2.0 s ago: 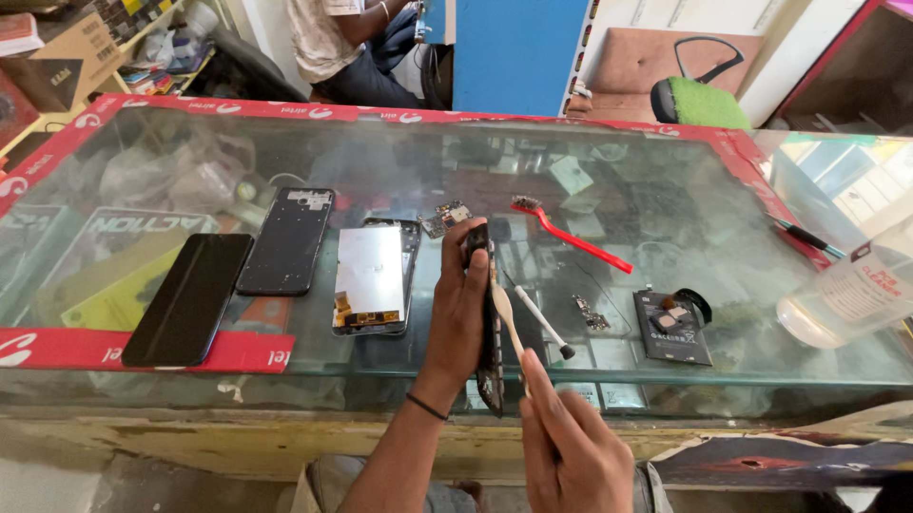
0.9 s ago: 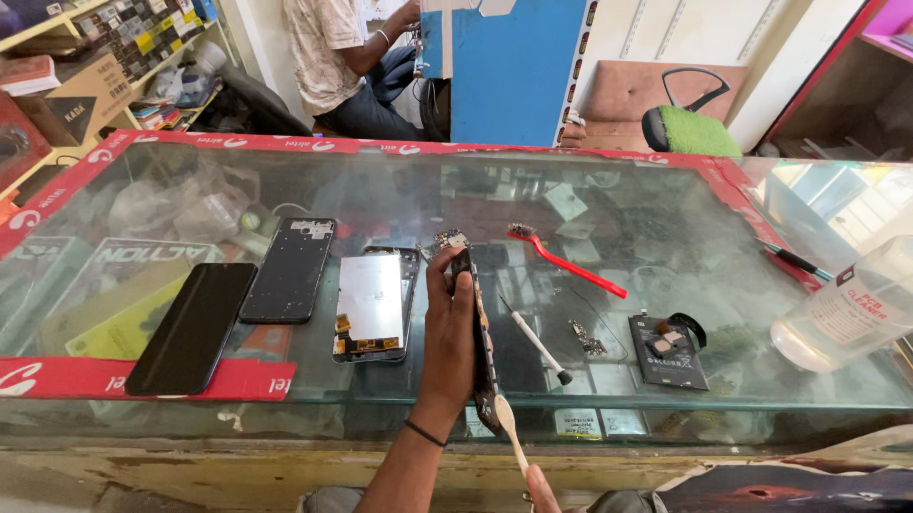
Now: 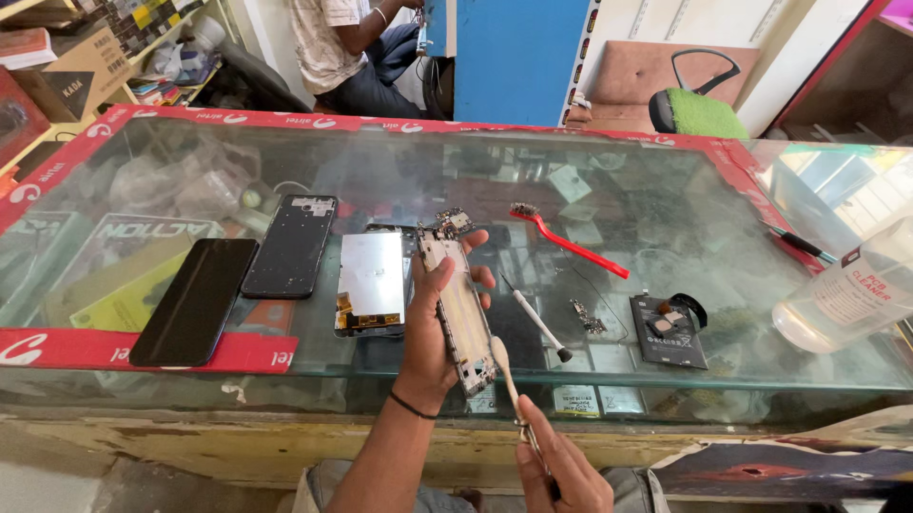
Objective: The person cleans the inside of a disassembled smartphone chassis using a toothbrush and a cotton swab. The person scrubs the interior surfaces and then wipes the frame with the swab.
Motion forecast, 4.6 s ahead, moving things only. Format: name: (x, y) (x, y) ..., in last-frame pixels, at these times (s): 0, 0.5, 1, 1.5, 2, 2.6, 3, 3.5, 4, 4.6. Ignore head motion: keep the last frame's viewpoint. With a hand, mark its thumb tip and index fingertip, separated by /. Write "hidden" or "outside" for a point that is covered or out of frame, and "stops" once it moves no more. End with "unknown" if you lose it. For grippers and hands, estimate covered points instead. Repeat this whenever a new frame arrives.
smartphone chassis frame: (459, 311) (461, 286) (462, 288) (470, 294) (473, 295) (462, 298) (474, 293) (484, 296) stops
cream toothbrush: (516, 402) (512, 383) (511, 389) (526, 386) (528, 388) (474, 416) (504, 388) (474, 319) (509, 285) (487, 327)
left hand: (446, 262)/(454, 230) (413, 247)/(479, 240) (396, 244)/(488, 254) (410, 243)/(496, 257) (414, 239)/(502, 266) (400, 248)/(490, 258) (405, 244)/(506, 263) (414, 249)/(522, 270) (424, 257)/(510, 260) (417, 252)/(519, 272)
right hand: (524, 446)/(529, 401) (511, 428)/(518, 383) (507, 437)/(511, 390) (519, 434)/(524, 394) (526, 431)/(529, 397) (503, 435)/(504, 400) (518, 422)/(520, 378) (497, 356)/(497, 305) (506, 330)/(509, 279) (509, 369)/(505, 319)

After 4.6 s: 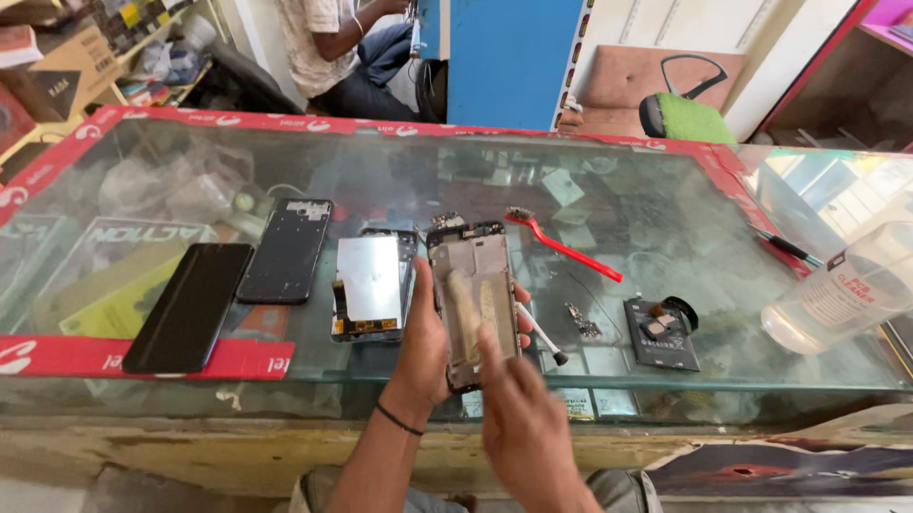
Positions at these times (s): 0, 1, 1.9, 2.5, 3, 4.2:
smartphone chassis frame: (475, 304) (463, 302) (447, 294) (449, 293) (451, 292) (440, 293)
cream toothbrush: (479, 331) (505, 343) (451, 369) (446, 334) (445, 335) (491, 403)
left hand: (408, 257)/(510, 275) (397, 258)/(495, 272) (391, 258)/(470, 267) (398, 256)/(476, 271) (399, 257)/(474, 265) (376, 260)/(464, 252)
right hand: (502, 371)/(497, 322) (501, 395)/(505, 346) (456, 427)/(457, 378) (456, 393)/(455, 339) (456, 402)/(453, 349) (523, 425)/(526, 386)

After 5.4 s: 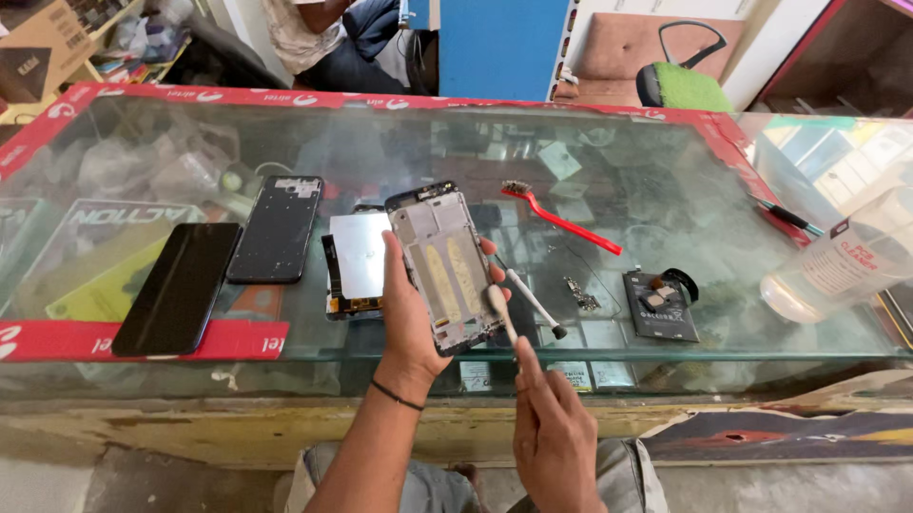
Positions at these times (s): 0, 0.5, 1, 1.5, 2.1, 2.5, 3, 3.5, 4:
smartphone chassis frame: (445, 266) (436, 264) (441, 263) (448, 263) (469, 271) (469, 282) stops
cream toothbrush: (515, 343) (524, 370) (518, 372) (522, 342) (501, 256) (465, 268) (454, 279) (513, 277) (511, 305)
left hand: (382, 235)/(474, 234) (367, 233)/(460, 226) (375, 232)/(465, 223) (386, 228)/(475, 228) (414, 238)/(486, 235) (417, 240)/(500, 248) (417, 238)/(502, 246) (416, 244)/(490, 239) (459, 271)/(486, 243)
right hand: (510, 397)/(511, 350) (522, 419)/(527, 382) (513, 419)/(518, 378) (513, 396)/(516, 351) (495, 313)/(498, 263) (486, 313)/(486, 259) (489, 314)/(486, 262) (524, 311)/(529, 266) (522, 358)/(524, 313)

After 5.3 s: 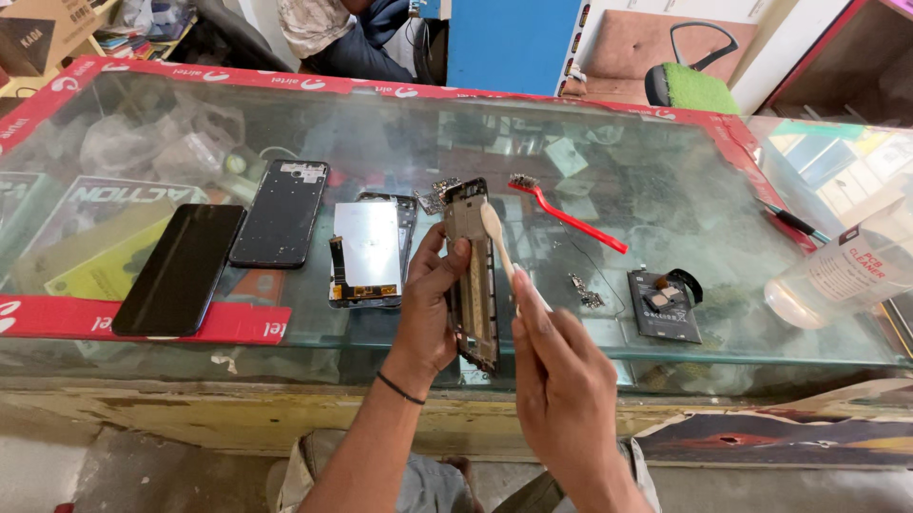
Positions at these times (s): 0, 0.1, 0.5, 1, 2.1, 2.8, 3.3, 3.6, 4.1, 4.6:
smartphone chassis frame: (472, 275) (466, 271) (467, 280) (450, 267) (466, 276) stops
cream toothbrush: (511, 271) (509, 335) (499, 290) (467, 388) (472, 280) (504, 269) (504, 279) (496, 288) (460, 295) (450, 299)
left hand: (458, 240)/(470, 224) (452, 238)/(467, 222) (451, 242)/(485, 216) (408, 230)/(463, 226) (419, 234)/(500, 225) (420, 229)/(500, 220) (411, 230)/(502, 222) (409, 230)/(507, 224) (408, 228)/(515, 235) (415, 227)/(511, 228)
right hand: (521, 329)/(524, 278) (520, 390)/(525, 338) (509, 346)/(511, 295) (479, 427)/(478, 385) (482, 334)/(480, 285) (505, 318)/(508, 268) (511, 330)/(518, 284) (499, 334)/(507, 290) (468, 350)/(470, 304) (460, 344)/(464, 293)

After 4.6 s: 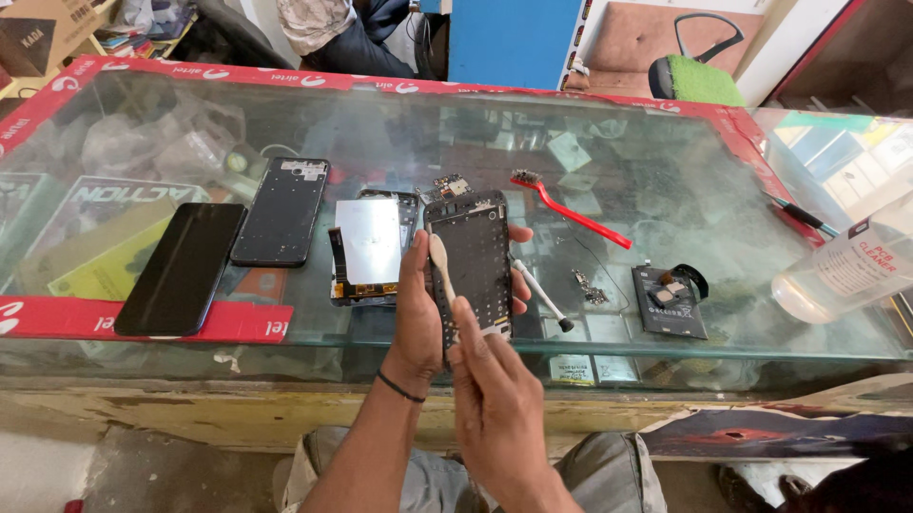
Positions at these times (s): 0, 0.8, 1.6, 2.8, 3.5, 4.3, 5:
cream toothbrush: (452, 298) (531, 236) (480, 405) (489, 387) (539, 354) (519, 357) (510, 364)
left hand: (417, 225)/(514, 226) (435, 226)/(507, 227) (416, 220)/(502, 216) (394, 222)/(477, 210) (398, 217)/(487, 208) (405, 220)/(489, 212) (411, 222)/(492, 217)
right hand: (462, 343)/(467, 292) (520, 288)/(530, 236) (488, 446)/(494, 406) (503, 415)/(512, 373) (523, 405)/(530, 362) (519, 399)/(522, 350) (509, 416)/(514, 366)

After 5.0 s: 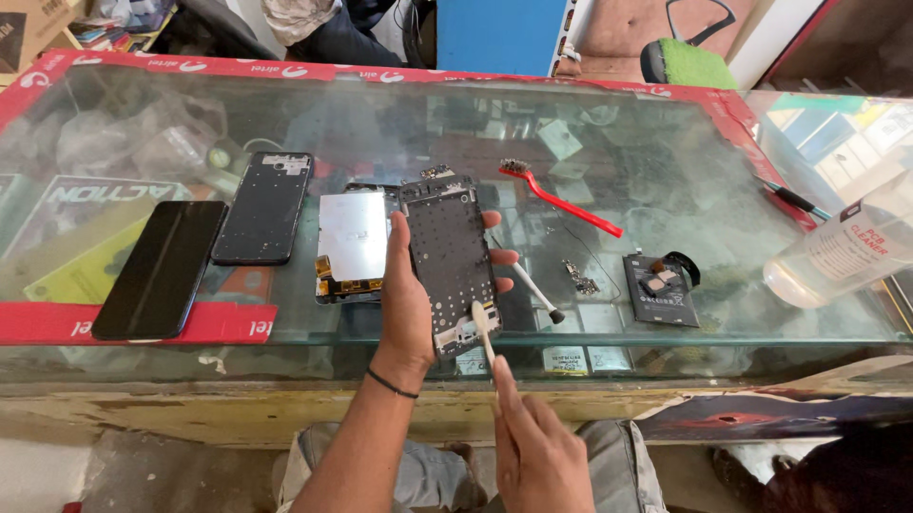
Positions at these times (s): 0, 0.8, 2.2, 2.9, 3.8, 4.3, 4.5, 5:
smartphone chassis frame: (451, 265) (446, 263) (450, 277) (463, 273) (456, 284) (459, 290) (473, 291) (491, 293)
cream toothbrush: (494, 361) (702, 240) (693, 245) stops
white precision screwdriver with black cap: (531, 285) (531, 285) (467, 271) (473, 264) (453, 281) (483, 264) (500, 265) (520, 261)
left hand: (388, 216)/(474, 209) (382, 212)/(463, 199) (398, 226)/(454, 184) (413, 226)/(466, 185) (390, 222)/(455, 198) (397, 219)/(451, 201) (418, 216)/(453, 200) (432, 222)/(448, 221)
right hand: (497, 410)/(501, 359) (702, 246)/(704, 230) (477, 297)/(479, 258) (472, 309)/(470, 271) (472, 304)/(472, 269) (490, 280)/(491, 255) (502, 275)/(503, 247) (520, 262)/(518, 250)

